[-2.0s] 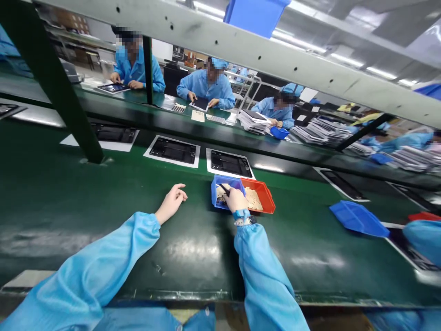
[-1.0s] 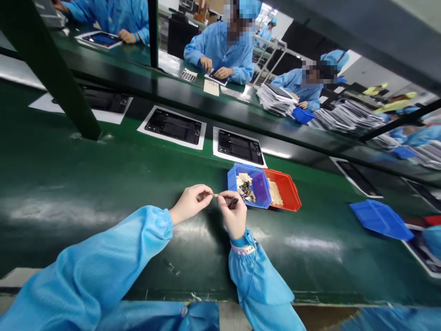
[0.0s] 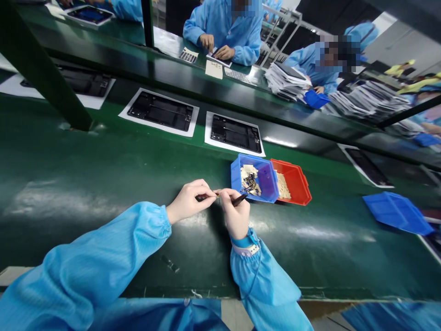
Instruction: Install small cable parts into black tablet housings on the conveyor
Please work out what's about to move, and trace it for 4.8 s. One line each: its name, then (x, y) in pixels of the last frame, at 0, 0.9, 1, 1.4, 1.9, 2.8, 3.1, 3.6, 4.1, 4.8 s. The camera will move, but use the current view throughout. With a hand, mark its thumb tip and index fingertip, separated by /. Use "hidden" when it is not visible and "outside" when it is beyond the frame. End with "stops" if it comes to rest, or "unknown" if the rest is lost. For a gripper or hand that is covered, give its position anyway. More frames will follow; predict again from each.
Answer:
black tweezers: (238, 200) (236, 206) (230, 207) (234, 208) (230, 209) (307, 225) (352, 228) (266, 230) (221, 206) (223, 211)
small flex cable part: (216, 193) (221, 195) (216, 198) (216, 197) (217, 198) (293, 216) (336, 214) (247, 231) (196, 214) (193, 209)
left hand: (215, 197)/(215, 200) (214, 193)/(214, 199) (213, 193)/(212, 199) (210, 193)/(212, 191) (213, 195)/(215, 196) (264, 171)/(263, 173) (295, 167)/(295, 171) (257, 242)/(251, 237) (198, 209)/(194, 212) (186, 201)/(184, 208)
right hand: (222, 191)/(217, 193) (232, 198)/(226, 192) (218, 203)/(214, 201) (221, 200)/(216, 200) (220, 201)/(216, 201) (298, 213)/(326, 201) (343, 211)/(359, 209) (254, 239)/(250, 203) (200, 207)/(202, 186) (209, 209)/(208, 201)

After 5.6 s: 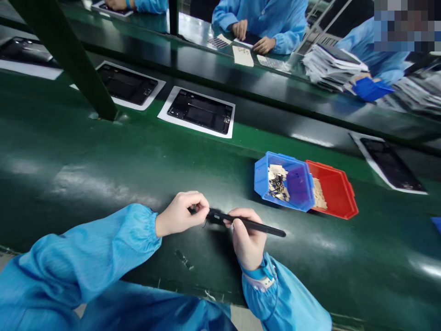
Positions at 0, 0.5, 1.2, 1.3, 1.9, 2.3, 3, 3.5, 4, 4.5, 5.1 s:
black tweezers: (249, 224) (250, 226) (248, 223) (247, 220) (234, 217) (226, 222) stops
small flex cable part: (213, 217) (213, 218) (216, 221) (213, 218) (212, 226) (206, 232) stops
left hand: (204, 207)/(203, 215) (202, 210)/(202, 216) (206, 210)/(205, 218) (203, 203)/(204, 210) (216, 228)/(208, 222) (213, 235)/(201, 225) stops
right hand: (233, 217)/(230, 214) (233, 220)/(230, 214) (231, 218)/(226, 215) (234, 215)/(230, 213) (234, 215)/(225, 218) (226, 216)/(217, 222) (230, 216)/(219, 222) stops

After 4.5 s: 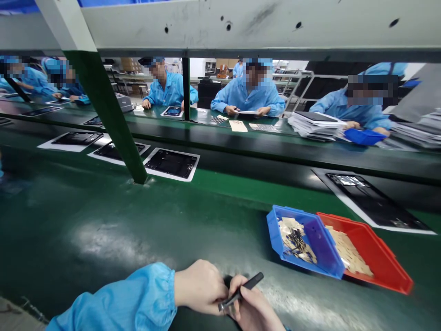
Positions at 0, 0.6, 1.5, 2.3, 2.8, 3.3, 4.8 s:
black tweezers: (242, 291) (242, 291) (242, 291) (240, 289) (248, 291) (258, 293) outside
black tablet housing on white sheet: (373, 200) (373, 200) (373, 200) (373, 200) (373, 200) (373, 200) (292, 184)
small flex cable part: (223, 307) (224, 308) (223, 307) (222, 306) (228, 306) (235, 306) outside
left hand: (230, 308)/(217, 299) (230, 310)/(217, 299) (230, 310)/(217, 299) (231, 311)/(217, 297) (232, 315)/(220, 294) (225, 277)/(225, 276) (266, 169)/(261, 170)

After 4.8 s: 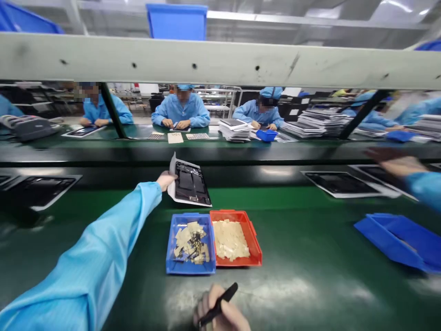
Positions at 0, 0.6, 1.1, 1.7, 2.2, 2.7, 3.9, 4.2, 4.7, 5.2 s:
black tweezers: (219, 304) outside hidden (48, 277) (63, 269) (64, 263) (64, 276) (64, 277) (62, 278) (60, 280)
black tablet housing on white sheet: (191, 182) (40, 297) outside outside outside outside outside outside outside outside
small flex cable part: (200, 325) outside hidden (26, 283) (45, 276) (49, 270) (30, 296) (31, 296) (30, 296) (35, 294)
left hand: (179, 173)/(178, 174) (46, 307)/(49, 295) outside (38, 298)/(37, 300) (31, 301)/(42, 292) (27, 295)/(36, 297) (12, 304)/(13, 310) (12, 304)/(15, 309) (13, 305)/(24, 302) (12, 309)/(35, 296)
right hand: (223, 299)/(212, 309) outside unknown

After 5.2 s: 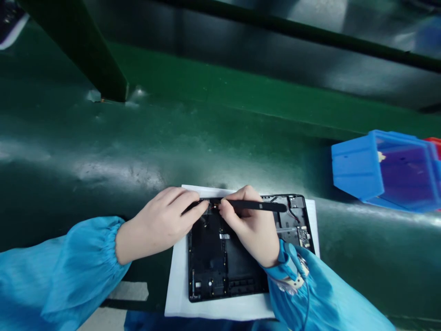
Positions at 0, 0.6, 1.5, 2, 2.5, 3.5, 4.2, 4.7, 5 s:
black tweezers: (254, 205) (262, 202) (265, 211) (263, 205) (263, 207) (263, 207) (288, 218) (217, 234) (233, 228)
left hand: (192, 212)/(205, 204) (194, 215)/(207, 202) (194, 217)/(209, 203) (193, 216)/(209, 202) (194, 215)/(211, 203) (193, 215)/(209, 204) (195, 213)/(222, 203) (192, 220)/(203, 209) (195, 221)/(205, 209)
right hand: (223, 200)/(226, 206) (230, 197)/(235, 204) (232, 201)/(235, 208) (232, 198)/(233, 205) (232, 200)/(233, 206) (231, 201)/(233, 207) (256, 201)/(259, 201) (209, 225)/(219, 226) (224, 212)/(224, 215)

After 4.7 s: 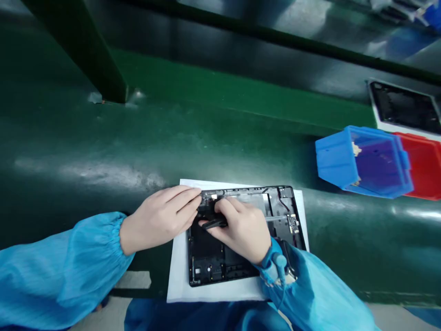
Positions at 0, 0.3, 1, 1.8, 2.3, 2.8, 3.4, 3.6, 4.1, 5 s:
black tweezers: (215, 222) (229, 217) (208, 218) outside (343, 286) (350, 272) (358, 258) (401, 166) (360, 160) (383, 219)
black tablet housing on white sheet: (244, 234) (244, 236) (245, 236) (239, 227) (236, 134) (227, 78) (218, 75) stops
left hand: (192, 211)/(201, 200) (194, 211)/(203, 201) (197, 217)/(206, 200) (225, 192)/(231, 179) (251, 86)/(251, 89) (248, 30)/(247, 25) (275, 185)/(274, 176) (287, 198)/(290, 190) (282, 199)/(290, 195) (312, 213)/(308, 206)
right hand: (207, 215)/(217, 215) (220, 203)/(221, 206) (210, 218)/(207, 219) (261, 307)/(263, 298) (330, 255)/(314, 250) (302, 236)/(293, 240) (365, 226)/(347, 211) (388, 172)/(378, 163) (349, 166)/(356, 163) (339, 212)/(334, 212)

